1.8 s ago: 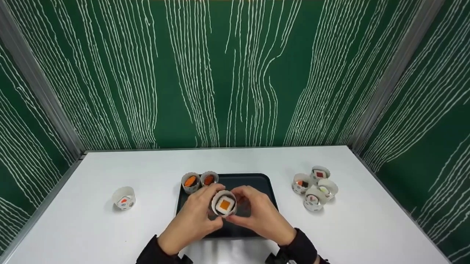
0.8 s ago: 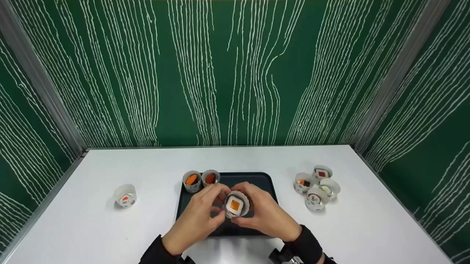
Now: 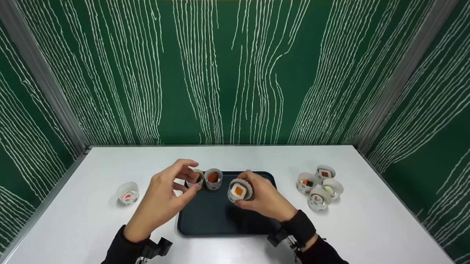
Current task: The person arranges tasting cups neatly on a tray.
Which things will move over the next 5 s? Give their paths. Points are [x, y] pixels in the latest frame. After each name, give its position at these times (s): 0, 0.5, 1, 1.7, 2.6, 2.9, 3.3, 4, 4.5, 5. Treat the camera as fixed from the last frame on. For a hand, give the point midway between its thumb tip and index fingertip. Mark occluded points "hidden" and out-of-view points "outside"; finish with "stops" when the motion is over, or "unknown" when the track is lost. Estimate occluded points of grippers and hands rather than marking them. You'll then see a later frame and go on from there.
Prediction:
paper cup with orange-centered square sushi: [240, 191] [238, 180] [236, 179] stops
left hand: [209, 176] [202, 171] [202, 172] [200, 172] [202, 175] [199, 177] [181, 174] [147, 177] [141, 185] [137, 185]
right hand: [244, 190] [244, 179] [242, 178] [240, 175] [246, 175] [251, 175] [253, 182] [256, 195] [255, 199] [255, 199]

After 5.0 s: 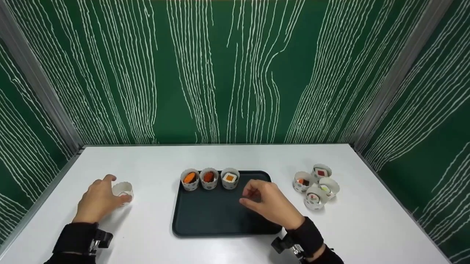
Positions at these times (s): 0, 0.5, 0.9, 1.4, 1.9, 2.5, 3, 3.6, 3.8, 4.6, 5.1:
paper cup with red-dotted square sushi: [123, 192] [124, 191] [125, 191] [138, 183] [168, 183] [210, 192] [224, 196] [230, 194] [231, 194] [241, 192] [252, 179]
left hand: [131, 185] [132, 188] [134, 187] [151, 181] [181, 180] [223, 189] [238, 194] [237, 192] [236, 192] [238, 192] [233, 186]
right hand: [251, 199] [252, 198] [252, 198] [252, 197] [251, 195] [248, 196] [245, 200] [243, 197] [243, 196] [246, 192] [257, 178]

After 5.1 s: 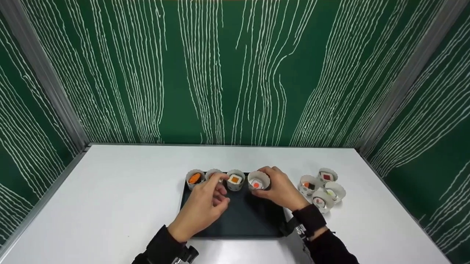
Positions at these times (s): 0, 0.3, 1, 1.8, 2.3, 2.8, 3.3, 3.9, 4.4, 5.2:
paper cup with pink-centered round sushi: [322, 202] [322, 202] [322, 202] [322, 202] [322, 202] [322, 202] [322, 202] [319, 202] [318, 200] [296, 199]
left hand: [239, 188] [238, 188] [238, 187] [238, 187] [239, 190] [237, 189] [238, 189] [240, 192] [241, 192] [255, 202]
right hand: [263, 181] [264, 178] [264, 176] [285, 173] [325, 190] [339, 203] [332, 206] [326, 203] [327, 199] [304, 199]

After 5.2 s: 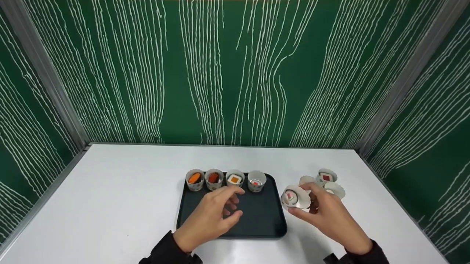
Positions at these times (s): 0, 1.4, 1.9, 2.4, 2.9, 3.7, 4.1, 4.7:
paper cup with pink-centered round sushi: [295, 199] [269, 216] [266, 218] [260, 215] [254, 215] [241, 219] [216, 205] [197, 198]
left hand: [254, 202] [269, 216] [268, 215] [266, 213] [268, 213] [257, 215] [232, 202] [212, 193]
right hand: [303, 199] [274, 216] [271, 218] [272, 215] [273, 219] [268, 227] [271, 229] [273, 229]

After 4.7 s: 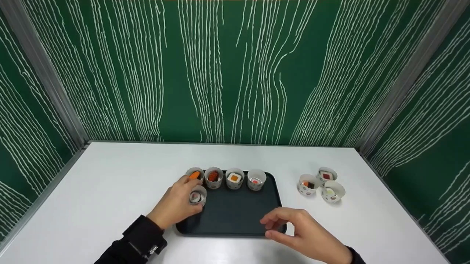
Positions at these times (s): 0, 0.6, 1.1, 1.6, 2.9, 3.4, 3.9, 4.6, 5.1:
paper cup with green-centered sushi: [333, 192] [333, 192] [333, 192] [333, 192] [333, 192] [332, 189] [339, 187] [335, 178] [325, 176]
right hand: [273, 228] [274, 227] [277, 222] [289, 210] [342, 186] [343, 187] [348, 184] [344, 176] [334, 175]

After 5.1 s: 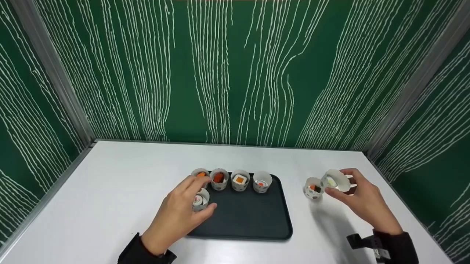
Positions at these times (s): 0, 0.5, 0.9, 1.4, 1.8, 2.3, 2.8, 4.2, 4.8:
paper cup with green-centered sushi: [336, 182] [325, 183] [317, 185] [313, 187] [311, 187] [308, 189] [301, 193] [262, 214] [252, 223]
right hand: [341, 180] [328, 182] [321, 184] [318, 186] [316, 187] [313, 188] [307, 192] [265, 215] [256, 223]

